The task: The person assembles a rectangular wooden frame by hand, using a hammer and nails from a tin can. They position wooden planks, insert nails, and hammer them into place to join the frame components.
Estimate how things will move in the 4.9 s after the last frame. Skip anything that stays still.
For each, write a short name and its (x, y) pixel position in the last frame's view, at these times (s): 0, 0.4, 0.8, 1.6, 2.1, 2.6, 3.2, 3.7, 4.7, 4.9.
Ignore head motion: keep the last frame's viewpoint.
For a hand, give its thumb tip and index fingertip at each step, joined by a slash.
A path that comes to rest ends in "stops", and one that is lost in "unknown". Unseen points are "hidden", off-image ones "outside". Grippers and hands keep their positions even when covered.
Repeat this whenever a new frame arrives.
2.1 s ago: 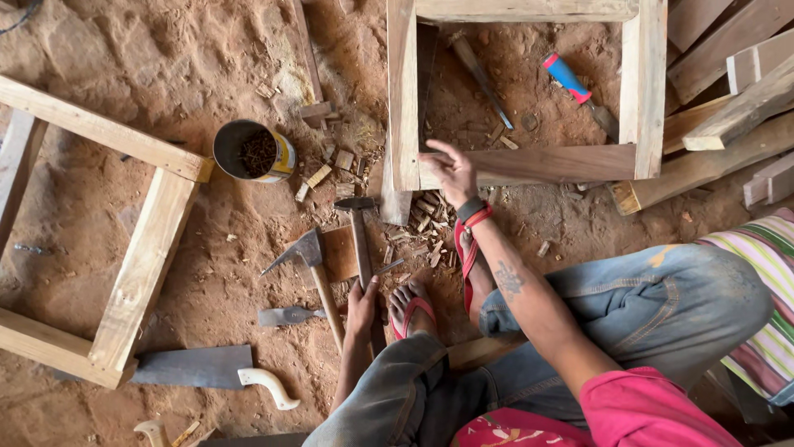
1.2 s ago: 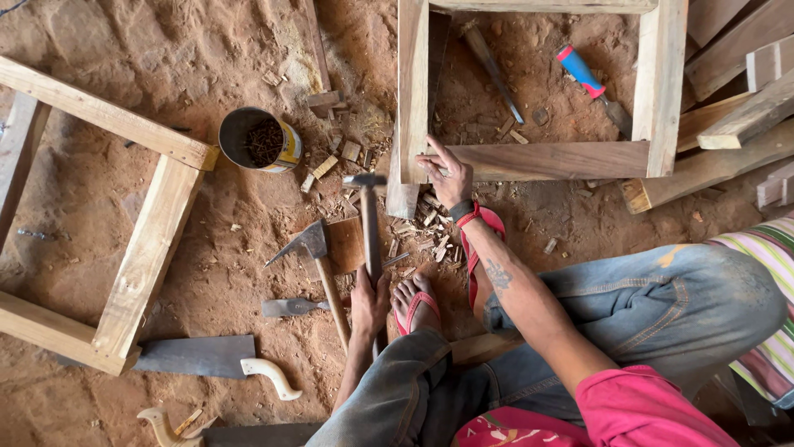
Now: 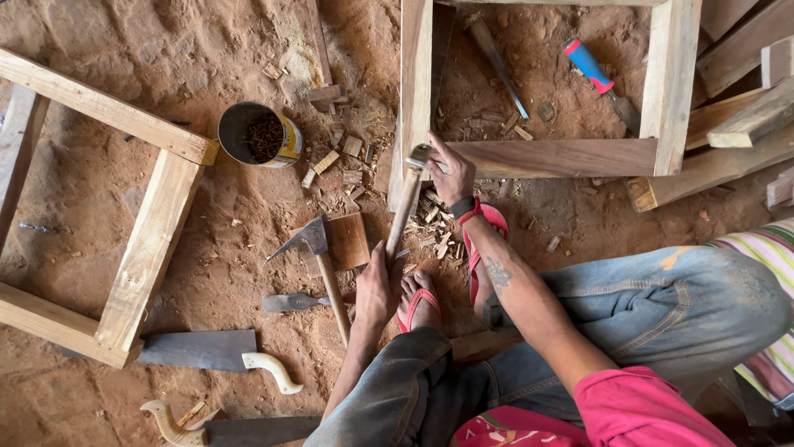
long-handled hammer: (403, 209) (403, 206) (391, 200) (379, 215) (407, 201) (391, 188) (345, 178) (350, 173) (384, 189) (403, 215)
left hand: (399, 259)/(384, 243) (402, 261)/(386, 244) (393, 254)/(387, 250) (390, 254)/(386, 256) (395, 248)/(384, 245) (385, 239)/(376, 238) (366, 245)/(365, 241) (365, 246)/(358, 240) (381, 252)/(369, 250) (388, 239)/(377, 232)
right hand: (426, 152)/(432, 125) (422, 156)/(430, 126) (423, 159)/(429, 130) (421, 188)/(446, 133) stops

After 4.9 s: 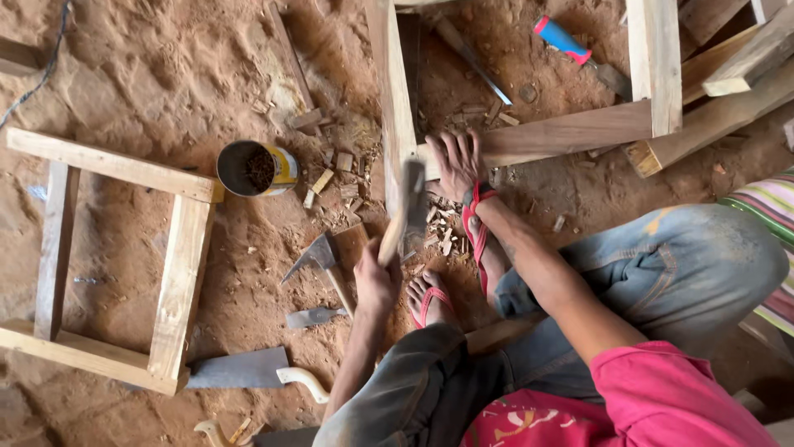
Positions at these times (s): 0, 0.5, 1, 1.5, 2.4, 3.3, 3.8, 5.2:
long-handled hammer: (399, 220) (372, 247) (381, 247) (380, 255) (380, 255) (382, 254) (384, 189) (365, 173)
wooden frame with dark rail: (526, 65) (533, 72) (527, 107) (528, 108) (520, 109) (524, 105) stops
left hand: (390, 245)/(379, 240) (389, 269)/(391, 276) (400, 270)/(388, 281) (267, 184)/(270, 181) (245, 148)/(251, 154) (394, 270)/(379, 263) (402, 202)/(391, 196) (383, 194)/(353, 169)
right hand: (419, 188)/(430, 132) (442, 208)/(451, 161) (478, 251)/(472, 202) (457, 215)/(463, 188) (425, 180)/(432, 159) (402, 58)/(405, 58) (403, 56)/(405, 56) (390, 86)/(387, 88)

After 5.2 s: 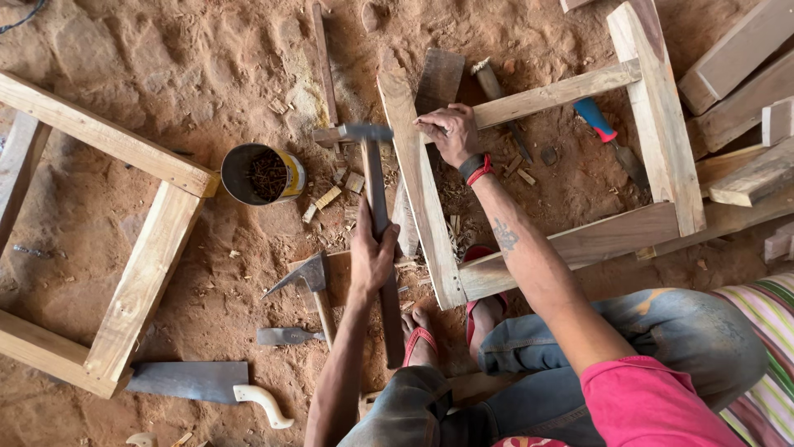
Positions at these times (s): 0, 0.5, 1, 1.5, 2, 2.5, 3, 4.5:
long-handled hammer: (377, 201) (396, 174) (371, 210) (395, 210) (390, 209) (396, 170) (333, 157) (376, 152)
wooden frame with dark rail: (546, 166) (546, 166) (546, 166) (562, 172) (563, 171) (564, 168) (568, 167) (573, 164)
left hand: (390, 226)/(364, 193) (387, 226)/(371, 205) (382, 238)/(386, 237) (406, 234)/(401, 242) (402, 233)/(400, 238) (394, 228)/(382, 216) (388, 218)/(389, 217) (379, 217)/(368, 214)
right hand: (417, 116)/(413, 117) (418, 122)/(415, 118) (433, 92)/(423, 83) (448, 81)/(454, 79) (424, 68)/(413, 51) (437, 74)/(414, 51) stops

